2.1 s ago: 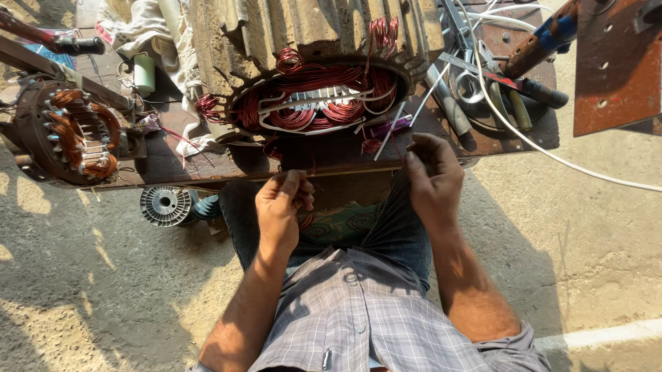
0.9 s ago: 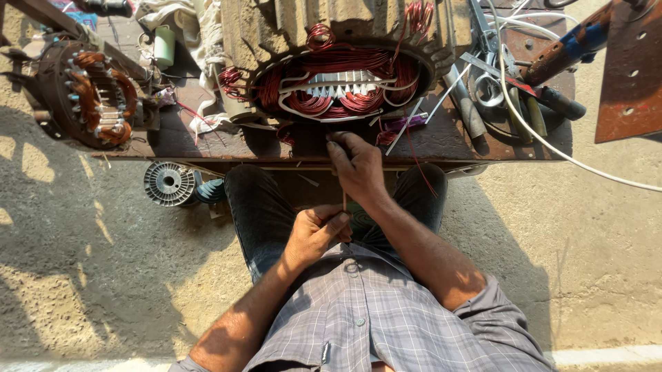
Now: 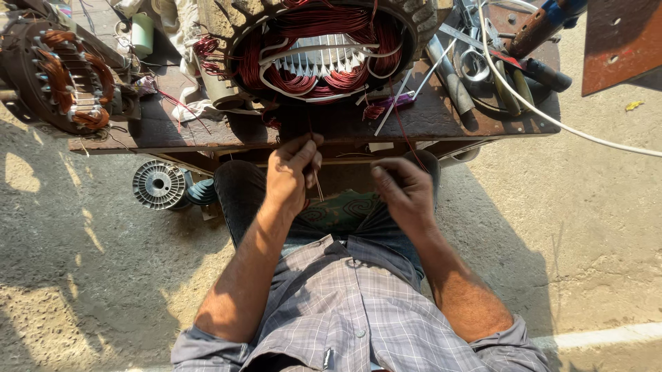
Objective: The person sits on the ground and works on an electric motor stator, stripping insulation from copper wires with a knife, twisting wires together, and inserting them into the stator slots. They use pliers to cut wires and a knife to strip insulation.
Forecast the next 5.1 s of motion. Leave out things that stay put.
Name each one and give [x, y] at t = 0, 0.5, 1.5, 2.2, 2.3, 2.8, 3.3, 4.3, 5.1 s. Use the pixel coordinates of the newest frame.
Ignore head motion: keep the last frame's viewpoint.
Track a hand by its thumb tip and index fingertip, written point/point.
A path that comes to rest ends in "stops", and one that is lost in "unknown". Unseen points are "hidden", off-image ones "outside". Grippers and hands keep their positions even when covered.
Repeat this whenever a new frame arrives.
black-handled blade knife: [509, 59] [499, 56] [510, 95] [376, 172] [372, 166] [367, 164] [381, 174] [435, 134] [419, 145]
copper lead wire strands: [316, 174] [326, 200] [320, 172] [334, 166] [337, 166] [339, 167] [336, 156] [338, 166] [338, 164]
left hand: [312, 143]/[321, 141] [322, 208]/[331, 207] [317, 147]/[326, 143] [323, 153]/[333, 143] [318, 152]/[330, 142] [315, 159]/[333, 146] [326, 153]/[335, 147] [327, 156]/[333, 149] [331, 157]/[336, 150]
right hand: [377, 175]/[373, 171] [481, 54]/[489, 48] [513, 107]/[511, 109] [353, 161]/[349, 132] [341, 163]/[344, 131] [330, 168]/[343, 132] [334, 176]/[339, 156] [350, 165]/[353, 148] [338, 165]/[348, 148]

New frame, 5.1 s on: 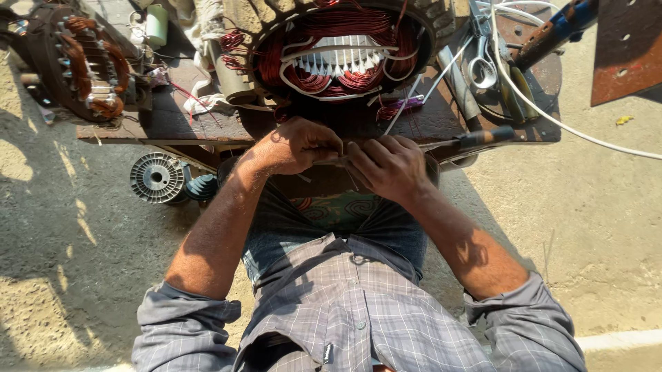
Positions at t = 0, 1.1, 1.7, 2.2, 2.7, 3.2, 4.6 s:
black-handled blade knife: [426, 148] [394, 177] [397, 175] [399, 182] [393, 175] [379, 175] [371, 153]
copper lead wire strands: [344, 163] [352, 150] [359, 150] [360, 149] [357, 149] [352, 158] [333, 144]
left hand: [338, 156]/[342, 150] [343, 147]/[347, 143] [345, 150]/[345, 145] [345, 150]/[345, 145] [342, 151]/[345, 145] [342, 155]/[345, 148] [335, 139]/[337, 148]
right hand: [344, 164]/[354, 148] [377, 178]/[387, 159] [392, 175]/[389, 162] [402, 172]/[395, 163] [391, 169]/[394, 146] [365, 174]/[374, 150] [327, 168]/[337, 147]

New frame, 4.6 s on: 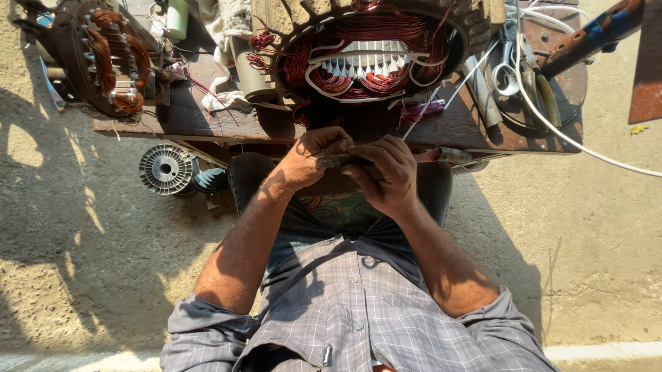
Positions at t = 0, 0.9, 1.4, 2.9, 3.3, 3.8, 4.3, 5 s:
black-handled blade knife: [388, 158] [432, 184] [410, 170] [469, 168] [488, 168] [477, 168] [476, 193] [476, 209]
copper lead wire strands: [350, 147] [368, 161] [357, 152] [350, 122] stops
copper lead wire strands: [434, 130] [434, 130] [434, 130] [432, 148] [441, 148] [442, 147] [458, 162] [466, 164]
left hand: [351, 141]/[352, 150] [359, 152]/[357, 157] [358, 151]/[353, 157] [419, 153]/[432, 149] [436, 154]/[439, 152] [433, 154]/[437, 149] [444, 157]/[447, 147] [442, 151]/[445, 144]
right hand: [342, 171]/[354, 151] [439, 183]/[429, 172] [353, 171]/[373, 166] [411, 165]/[445, 157] [418, 173]/[447, 171] [422, 168]/[452, 166] [447, 194]/[471, 192] [459, 204]/[463, 206]

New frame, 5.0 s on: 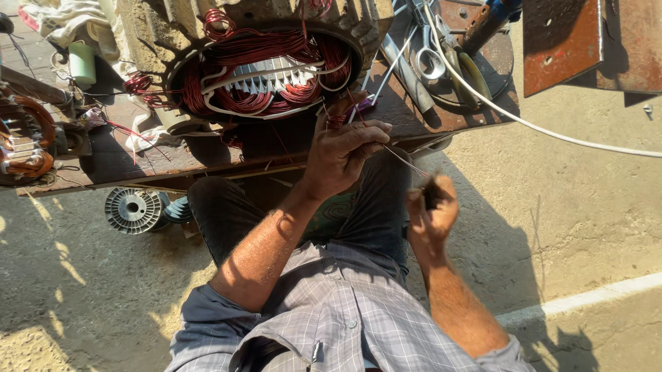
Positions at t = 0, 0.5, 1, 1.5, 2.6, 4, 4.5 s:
black-handled blade knife: [430, 194] [421, 202] [428, 146] [476, 173] [417, 182] [422, 148] [405, 156]
copper lead wire strands: [399, 157] [395, 160] [377, 148] [381, 168] [392, 156] [393, 133] [405, 140]
left hand: [384, 145]/[385, 137] [383, 148]/[385, 141] [373, 151]/[372, 150] [375, 152]/[378, 147] [385, 146]/[385, 138] [383, 137]/[388, 131] [384, 135]/[388, 130]
right hand: [412, 193]/[419, 193] [411, 181]/[407, 184] [379, 149]/[402, 145] [395, 188]/[430, 180] [399, 178]/[408, 187] [390, 153]/[397, 138] [384, 155]/[391, 136]

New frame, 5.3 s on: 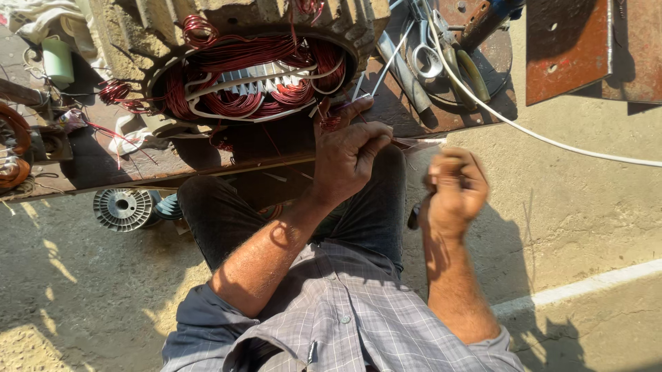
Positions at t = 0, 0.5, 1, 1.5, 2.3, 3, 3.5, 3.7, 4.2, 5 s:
black-handled blade knife: [426, 191] [407, 164] [391, 167] [403, 163] [469, 133] [417, 184] [416, 172] [407, 156] [394, 159] [413, 193]
copper lead wire strands: [412, 141] [400, 142] [408, 143] [396, 157] [367, 157] [374, 164] [390, 137] [370, 138] [372, 142] [400, 143]
left hand: [387, 137]/[388, 133] [388, 136]/[388, 130] [383, 134]/[388, 127] [373, 146]/[375, 141] [367, 154]/[367, 145] [366, 156]/[366, 148] [370, 141]/[370, 137] [368, 143]/[367, 135] [372, 144]/[370, 139] [382, 139]/[377, 133]
right hand: [450, 157]/[445, 151] [413, 153]/[410, 144] [396, 146]/[398, 132] [384, 153]/[399, 123] [364, 165]/[389, 154] [379, 177]/[394, 178] [386, 175]/[393, 146] [368, 157]/[373, 139] [380, 162]/[386, 142] [440, 148]/[427, 147]

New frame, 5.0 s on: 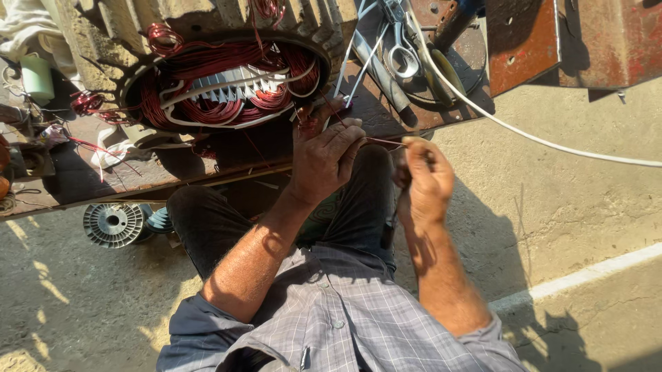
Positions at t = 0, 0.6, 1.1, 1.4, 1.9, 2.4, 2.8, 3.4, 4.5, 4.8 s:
black-handled blade knife: [399, 191] [400, 190] [369, 166] [411, 181] [417, 194] [422, 181] [403, 152] [415, 154] [417, 182] [375, 171]
copper lead wire strands: [383, 142] [383, 140] [384, 144] [385, 149] [378, 163] [359, 167] [341, 141] [365, 127] [384, 144] [378, 151]
left hand: [365, 139]/[360, 133] [363, 139]/[360, 133] [356, 140]/[356, 132] [361, 145]/[359, 140] [356, 152]/[353, 148] [346, 154]/[345, 151] [326, 136]/[339, 137] [336, 133]/[346, 144] [350, 146]/[353, 148] [347, 149]/[352, 139]
right hand: [422, 145]/[410, 145] [419, 148]/[408, 146] [361, 148]/[372, 120] [411, 172]/[416, 147] [391, 185]/[401, 161] [375, 191]/[373, 176] [363, 166]/[365, 140] [401, 138]/[401, 115] [438, 148]/[425, 140] [361, 160]/[367, 132]

